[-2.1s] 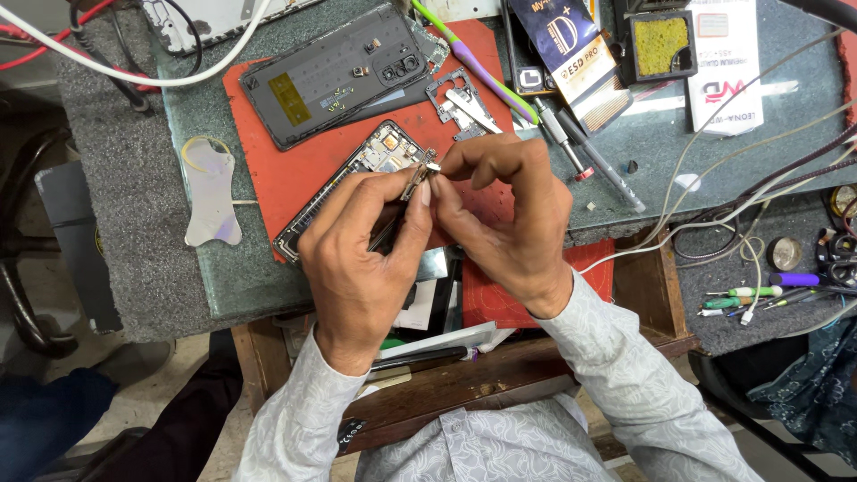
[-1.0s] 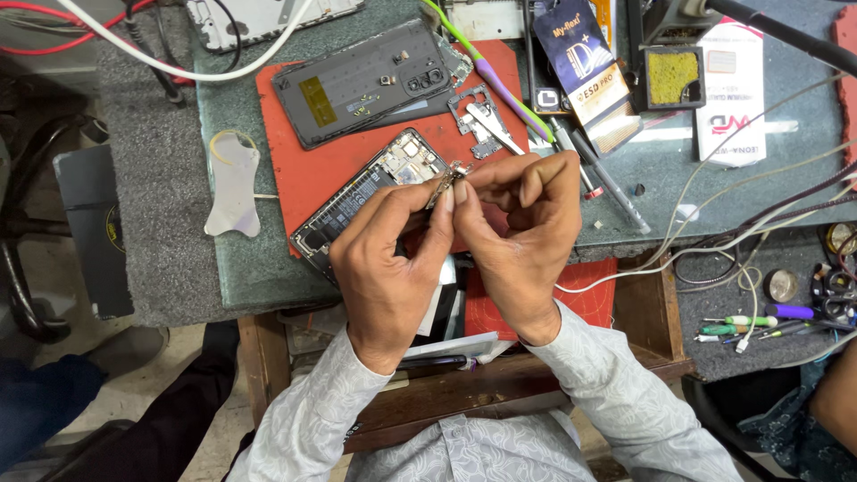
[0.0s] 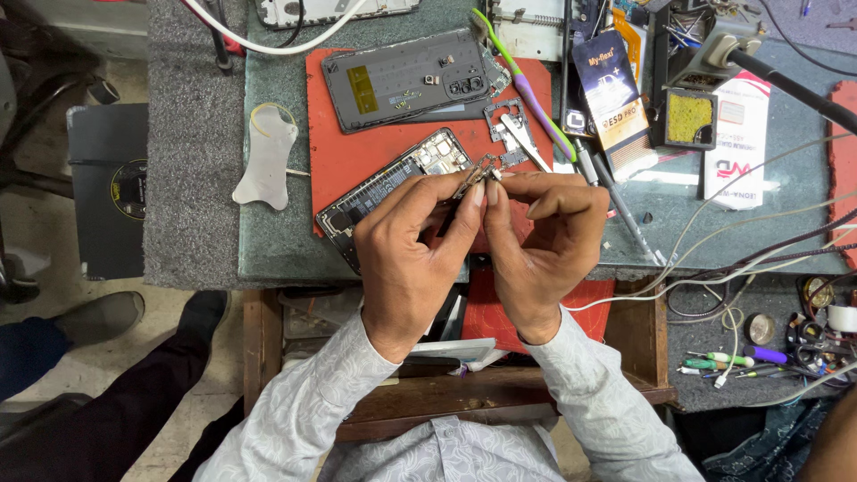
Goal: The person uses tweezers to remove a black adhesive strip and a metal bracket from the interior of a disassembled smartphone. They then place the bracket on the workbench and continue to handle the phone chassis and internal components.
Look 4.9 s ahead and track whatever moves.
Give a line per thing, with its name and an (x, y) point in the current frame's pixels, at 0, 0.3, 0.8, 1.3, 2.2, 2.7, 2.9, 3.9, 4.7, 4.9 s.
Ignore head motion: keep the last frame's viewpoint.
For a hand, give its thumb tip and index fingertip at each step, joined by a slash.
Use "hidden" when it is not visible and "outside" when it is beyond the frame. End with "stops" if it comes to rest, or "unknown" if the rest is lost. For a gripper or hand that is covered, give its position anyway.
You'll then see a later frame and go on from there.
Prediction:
phone motherboard with copper shield and black flap: (470, 183) (466, 186) (476, 180) (482, 181) (479, 178) (475, 179) (474, 179) (521, 233) (491, 177) (497, 176)
small phone camera module: (494, 174) hidden hidden hidden (493, 184) (496, 181) (499, 179) (424, 65) (416, 58) (416, 58)
left hand: (478, 193)/(473, 177) (476, 190)/(474, 175) (478, 193)/(472, 177) (482, 197)/(474, 181) (481, 192)/(473, 183) (479, 191)/(471, 184) (481, 191)/(472, 184) (524, 231)/(515, 221) (485, 200)/(484, 164) (485, 199)/(479, 155)
right hand: (496, 189)/(540, 207) (496, 194)/(537, 197) (500, 193)/(546, 182) (503, 193)/(555, 185) (502, 191)/(554, 196) (503, 188)/(557, 201) (505, 186)/(560, 199) (454, 62)/(465, 58) (521, 94)/(530, 83) (556, 141)/(569, 122)

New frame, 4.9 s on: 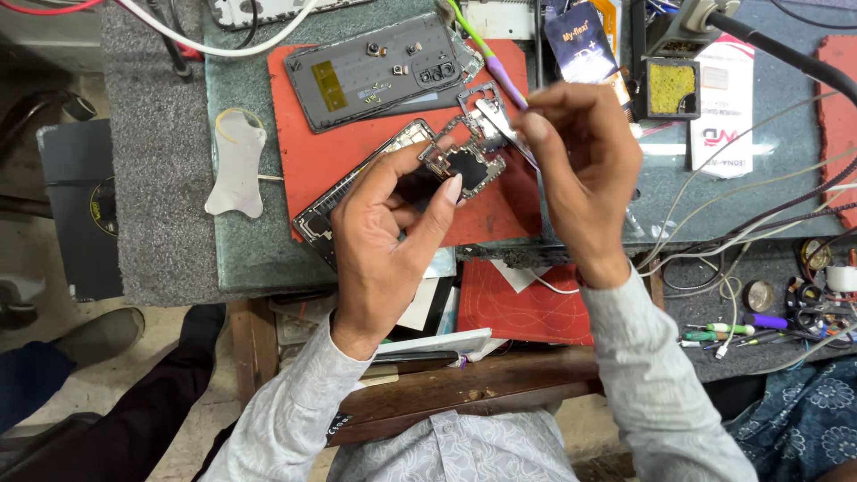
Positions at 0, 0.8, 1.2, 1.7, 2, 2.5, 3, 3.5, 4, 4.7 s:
phone motherboard with copper shield and black flap: (462, 161) (503, 184) (515, 191) (507, 204) (500, 197) (493, 197) (492, 197) (490, 193) (465, 177) (467, 180)
open phone chassis with battery: (367, 191) (367, 191) (367, 191) (382, 186) (385, 183) (357, 49) outside outside outside outside
left hand: (452, 186)/(442, 141) (491, 220)/(515, 193) (444, 187)/(441, 135) (431, 223)/(390, 114) (414, 224)/(381, 102) (377, 93)/outside outside outside outside (463, 207)/(468, 118)
right hand: (522, 120)/(534, 99) (530, 194)/(522, 144) (530, 193)/(517, 168) (521, 205)/(507, 168) (517, 198)/(511, 154) (512, 194)/(507, 155) (512, 192)/(506, 166) (513, 180)/(503, 159) (556, 156)/(559, 131) (600, 144)/(609, 137)

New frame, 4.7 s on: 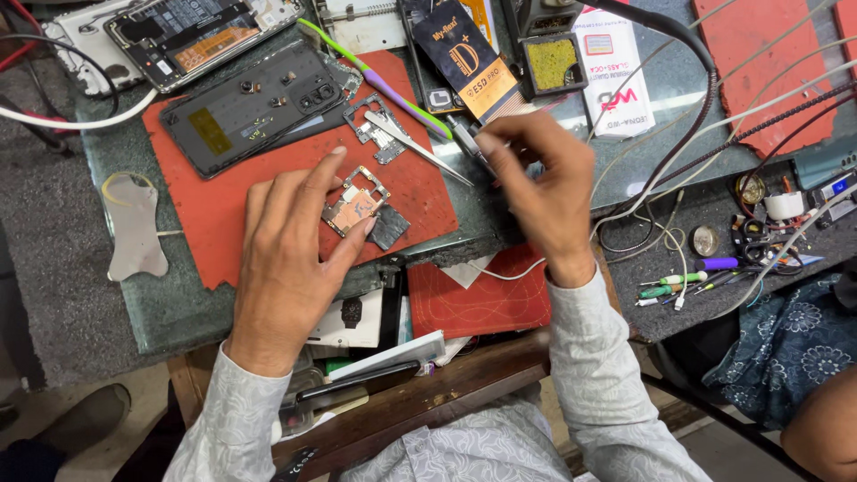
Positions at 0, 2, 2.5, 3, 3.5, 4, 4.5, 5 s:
phone motherboard with copper shield and black flap: (356, 204) (350, 228) (354, 227) (357, 223) (354, 222) stops
left hand: (367, 228)/(340, 147) (362, 255)/(339, 165) (365, 250)/(344, 160) (366, 250)/(344, 157) (368, 249)/(344, 158) (369, 253)/(343, 157) (367, 251)/(340, 155) (364, 249)/(331, 152)

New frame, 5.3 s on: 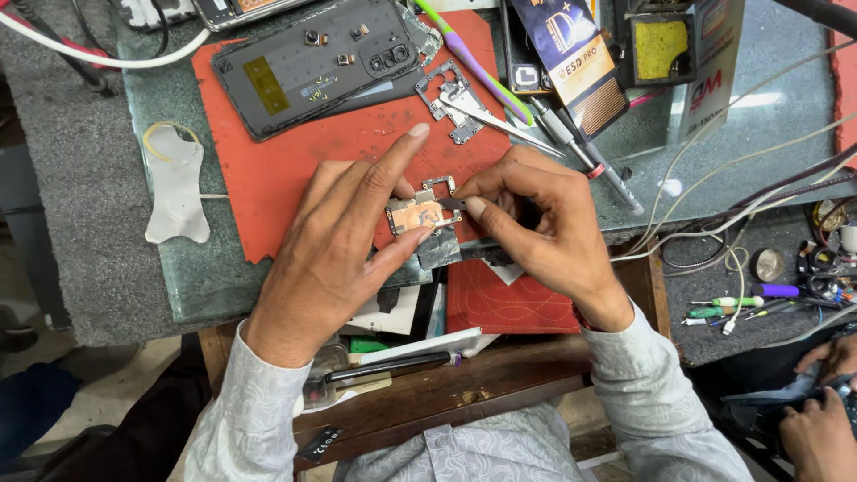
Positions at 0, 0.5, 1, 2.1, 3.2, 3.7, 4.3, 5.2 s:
phone motherboard with copper shield and black flap: (423, 210) (426, 212) (425, 210) (427, 211) (423, 218) (416, 217) (406, 224) (399, 222)
thin metal blade tool: (455, 204) (456, 205) (459, 205) (461, 207) (463, 184) (486, 167) (429, 214) (425, 212)
left hand: (427, 240)/(419, 127) (429, 240)/(421, 128) (428, 239)/(418, 127) (431, 237)/(416, 124) (425, 247)/(410, 126) (424, 252)/(401, 121) (411, 250)/(395, 124) (421, 244)/(382, 121)
right hand: (476, 207)/(469, 198) (474, 207)/(465, 197) (476, 208)/(467, 199) (480, 209)/(472, 200) (484, 188)/(482, 179) (491, 184)/(497, 160) (434, 210)/(442, 181) (429, 204)/(438, 178)

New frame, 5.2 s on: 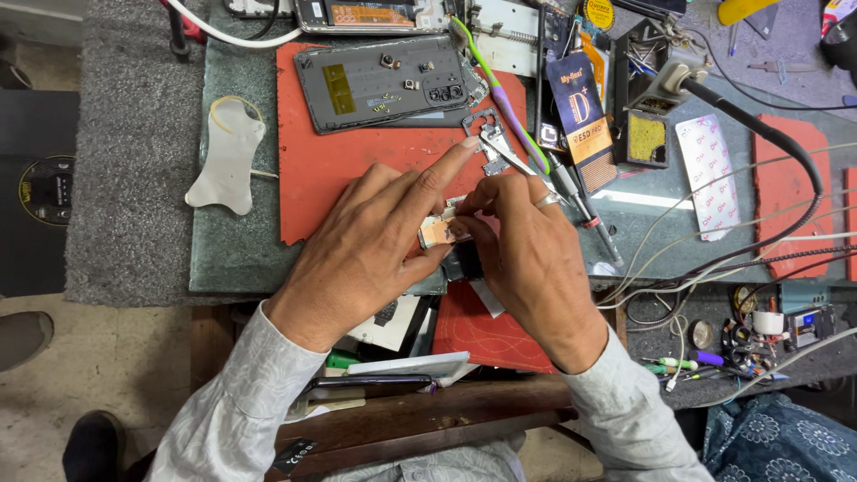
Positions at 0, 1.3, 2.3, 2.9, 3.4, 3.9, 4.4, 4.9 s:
phone motherboard with copper shield and black flap: (446, 228) (460, 229) (464, 224) (462, 224) (461, 225) (467, 230) (477, 237) (467, 243)
thin metal blade tool: (462, 225) (508, 203) (477, 227) (475, 223) (473, 219) hidden hidden hidden
left hand: (452, 254)/(463, 138) (452, 259)/(480, 145) (462, 257)/(481, 145) (462, 259)/(481, 145) (462, 255)/(480, 146) (462, 261)/(485, 150) (463, 241)/(474, 220) (471, 240)/(479, 214)
right hand: (464, 220)/(482, 197) (519, 208)/(526, 193) (481, 242)/(485, 225) (480, 236)/(486, 226) (479, 236)/(480, 215) (517, 204)/(521, 196) (494, 260)/(509, 189) (493, 255)/(506, 195)

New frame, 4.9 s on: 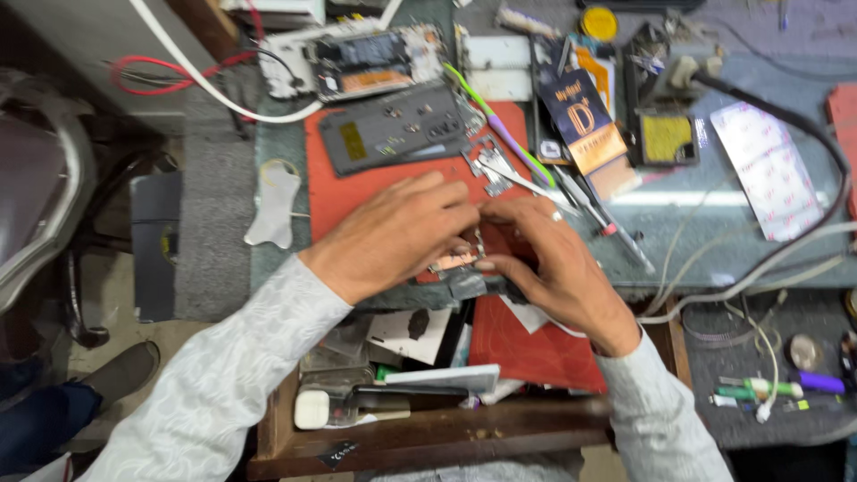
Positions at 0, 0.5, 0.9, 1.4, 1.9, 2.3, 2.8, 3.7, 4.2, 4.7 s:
phone motherboard with copper shield and black flap: (457, 254) (459, 253) (466, 253) (476, 234) (486, 217) (476, 190) (474, 204) (494, 224) stops
left hand: (459, 251)/(464, 228) (456, 246)/(462, 230) (464, 237)/(456, 232) (456, 230)/(455, 218) (459, 197)/(460, 184) (421, 171)/(481, 162) (440, 205)/(483, 174) (489, 261)/(506, 186) (487, 268)/(499, 186) (484, 257)/(504, 184)
right hand: (485, 266)/(488, 210) (486, 255)/(494, 194) (482, 253)/(499, 189) (500, 242)/(519, 184) (517, 190)/(522, 153) (514, 214)/(516, 172) (503, 215)/(519, 169) (504, 228)/(559, 213) (503, 224)/(550, 223) (503, 227)/(546, 228)

